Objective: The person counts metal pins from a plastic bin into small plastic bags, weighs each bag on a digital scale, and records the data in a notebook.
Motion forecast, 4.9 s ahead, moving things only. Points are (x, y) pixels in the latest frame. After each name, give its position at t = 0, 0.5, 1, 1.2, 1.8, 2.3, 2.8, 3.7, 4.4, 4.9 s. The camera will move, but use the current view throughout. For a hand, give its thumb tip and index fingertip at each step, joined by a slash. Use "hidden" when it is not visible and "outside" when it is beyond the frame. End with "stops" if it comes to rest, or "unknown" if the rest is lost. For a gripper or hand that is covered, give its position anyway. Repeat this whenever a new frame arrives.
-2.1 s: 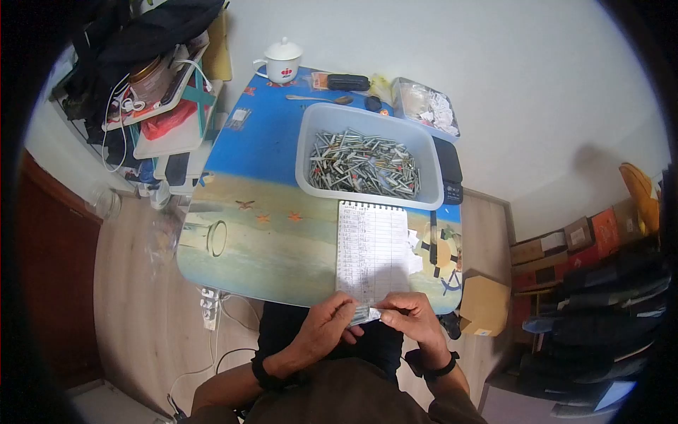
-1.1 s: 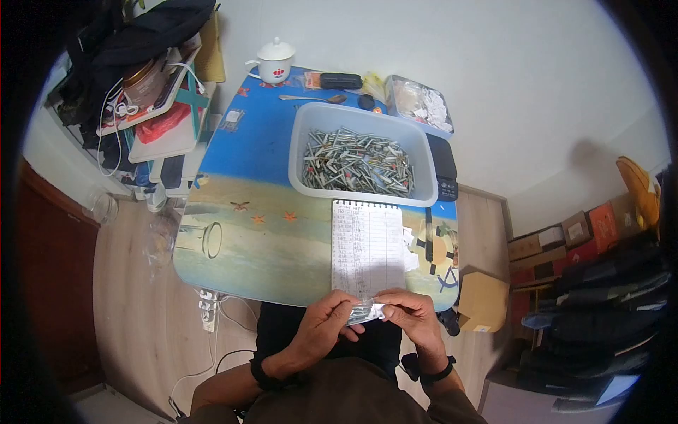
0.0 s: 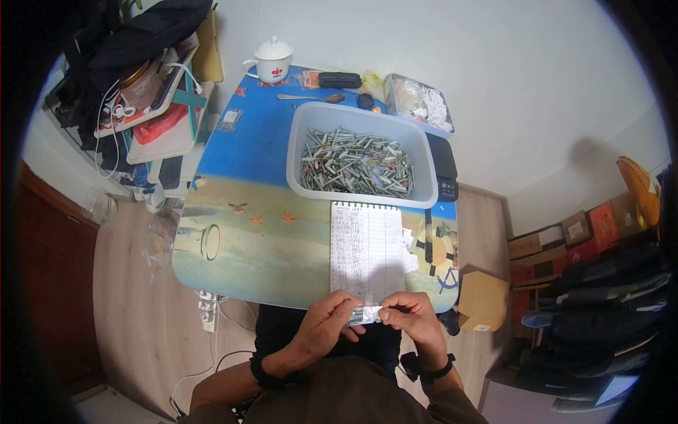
small labeled bag of metal pins: (364, 315) (364, 314) (365, 315) (368, 317) (381, 331) (380, 318) (368, 293) (364, 290) (356, 287) (320, 277)
left hand: (350, 300)/(363, 304) (350, 299)/(362, 303) (351, 298)/(362, 305) (352, 299)/(366, 310) (363, 313)/(373, 321) (372, 297)/(390, 307) (351, 273)/(375, 282) (345, 271)/(369, 279) (357, 284)/(365, 280) (327, 275)/(333, 266)
right hand: (379, 314)/(378, 313) (379, 315)/(378, 314) (382, 318)/(379, 315) (388, 313)/(384, 308) (395, 323)/(394, 321) (398, 312)/(401, 311) (393, 287)/(394, 282) (381, 290)/(384, 288) (371, 290)/(373, 269) (340, 272)/(341, 270)

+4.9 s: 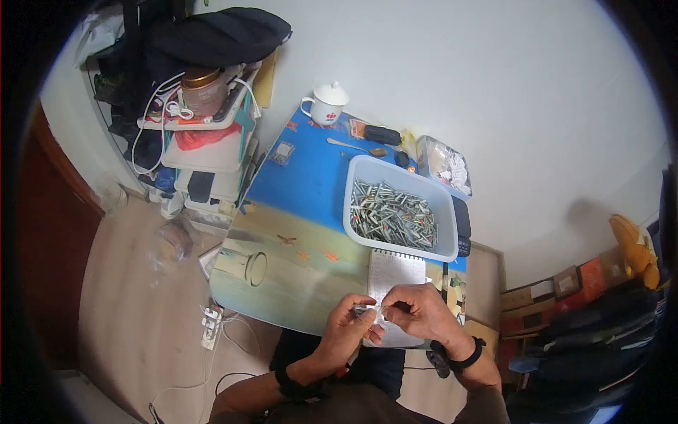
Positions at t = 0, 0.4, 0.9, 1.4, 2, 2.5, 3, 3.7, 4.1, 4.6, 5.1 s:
small labeled bag of metal pins: (371, 313) (331, 259) (309, 161) (301, 158) stops
left hand: (373, 312)/(375, 304) (300, 284)/(300, 268) (268, 275)/(269, 268) (267, 275)/(269, 269) (269, 273)/(270, 268) (268, 271)/(269, 272) (292, 277)/(297, 278) (455, 302)/(461, 299) (500, 296)/(504, 298) (479, 194)/(484, 194) (391, 120)/(393, 116)
right hand: (388, 310)/(390, 308) (349, 258)/(351, 260) (312, 156)/(314, 154) (303, 160)/(304, 162) (296, 165)/(300, 163) (301, 308)/(285, 286) (411, 382)/(405, 376) (446, 351)/(444, 343) (462, 332)/(458, 322) (456, 236)/(450, 230) (464, 183)/(461, 180)

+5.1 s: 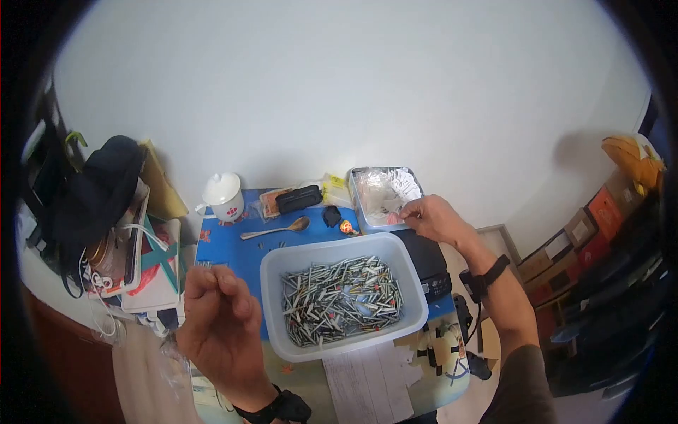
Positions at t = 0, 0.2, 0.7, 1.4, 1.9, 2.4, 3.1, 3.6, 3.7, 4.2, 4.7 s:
small clear zip bag: hidden hidden hidden (371, 196) (404, 216) (449, 370) (434, 420) (435, 419) (435, 419) outside outside
left hand: (201, 291)/(207, 275) (206, 285)/(214, 273) (220, 277)/(222, 265) (222, 280)/(224, 269) (285, 294)/(283, 278) (437, 377)/(439, 363) (425, 419)/(425, 418) (425, 421)/(423, 423) (424, 422)/outside outside outside
right hand: (408, 222)/(404, 218) (399, 207)/(396, 200) (379, 200)/(377, 192) (377, 211)/(374, 191) (409, 220)/(413, 222) (452, 375)/(457, 370) (443, 423)/(444, 406) (442, 421)/(437, 420) (444, 421)/(439, 422) outside outside

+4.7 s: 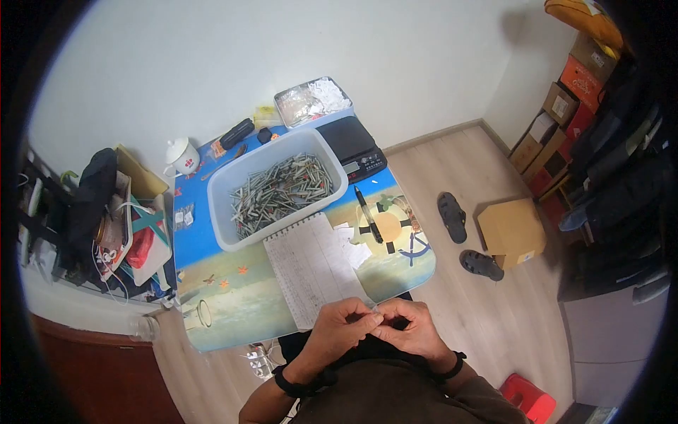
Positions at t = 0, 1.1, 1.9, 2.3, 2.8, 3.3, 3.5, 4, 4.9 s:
small clear zip bag: (373, 308) (374, 312) (381, 319) (387, 324) (384, 319) (366, 326) (365, 324) (365, 319) (333, 304)
left hand: (377, 317)/(371, 323) (374, 321)/(370, 321) (381, 326)/(378, 322) (382, 332)/(378, 328) (388, 336)/(382, 304) (380, 340)/(374, 312) (378, 336)/(370, 314) (372, 326)/(367, 307) (351, 309)/(347, 293)
right hand: (373, 330)/(376, 316) (381, 313)/(379, 300) (384, 328)/(381, 306) (394, 322)/(390, 305) (395, 319)/(399, 312) (381, 322)/(379, 305) (376, 321)/(378, 310) (371, 328)/(369, 313) (356, 316)/(351, 305)

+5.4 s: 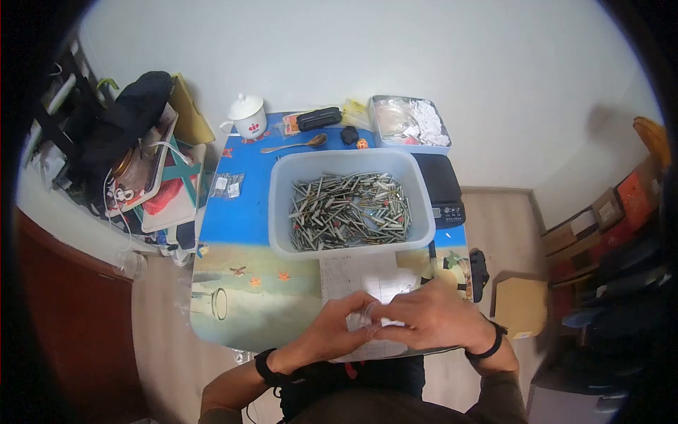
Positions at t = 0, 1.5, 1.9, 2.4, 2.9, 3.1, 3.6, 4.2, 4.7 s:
small clear zip bag: (361, 320) (351, 281) stops
metal pin: hidden (358, 273) (344, 283) hidden hidden hidden hidden hidden hidden
metal pin: hidden hidden hidden hidden hidden (336, 195) (354, 210) (354, 272) (339, 275)
left hand: (377, 329)/(377, 313) (358, 300)/(359, 286) stops
right hand: (384, 332)/(380, 322) (364, 275)/(364, 270) (356, 284)/(355, 279) (350, 198)/(344, 192) (344, 194)/(337, 187) (346, 196)/(341, 194) (359, 211)/(355, 210) (372, 276)/(364, 269) (359, 278)/(350, 272)

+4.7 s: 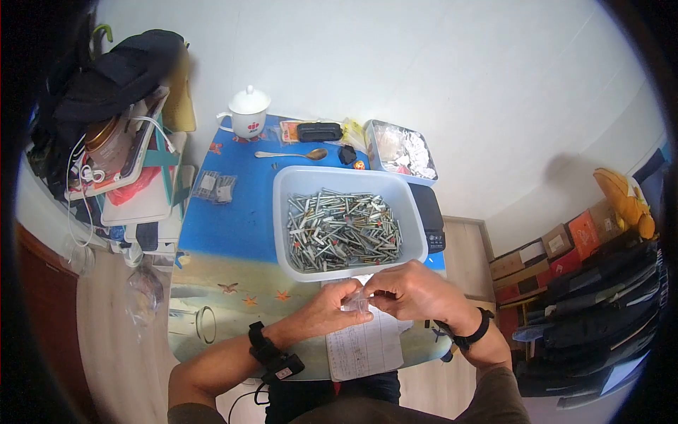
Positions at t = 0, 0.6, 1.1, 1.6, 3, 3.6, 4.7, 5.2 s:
metal pin: hidden hidden (375, 234) (386, 289) hidden hidden hidden hidden
metal pin: hidden hidden hidden hidden hidden (397, 268) (360, 301) hidden
right hand: (379, 299)/(371, 294) (391, 241)/(387, 237) (382, 242)/(381, 238) (401, 287)/(399, 280) (378, 257)/(382, 250) (401, 265)/(398, 254) (372, 307)/(370, 298) (347, 239)/(347, 232)

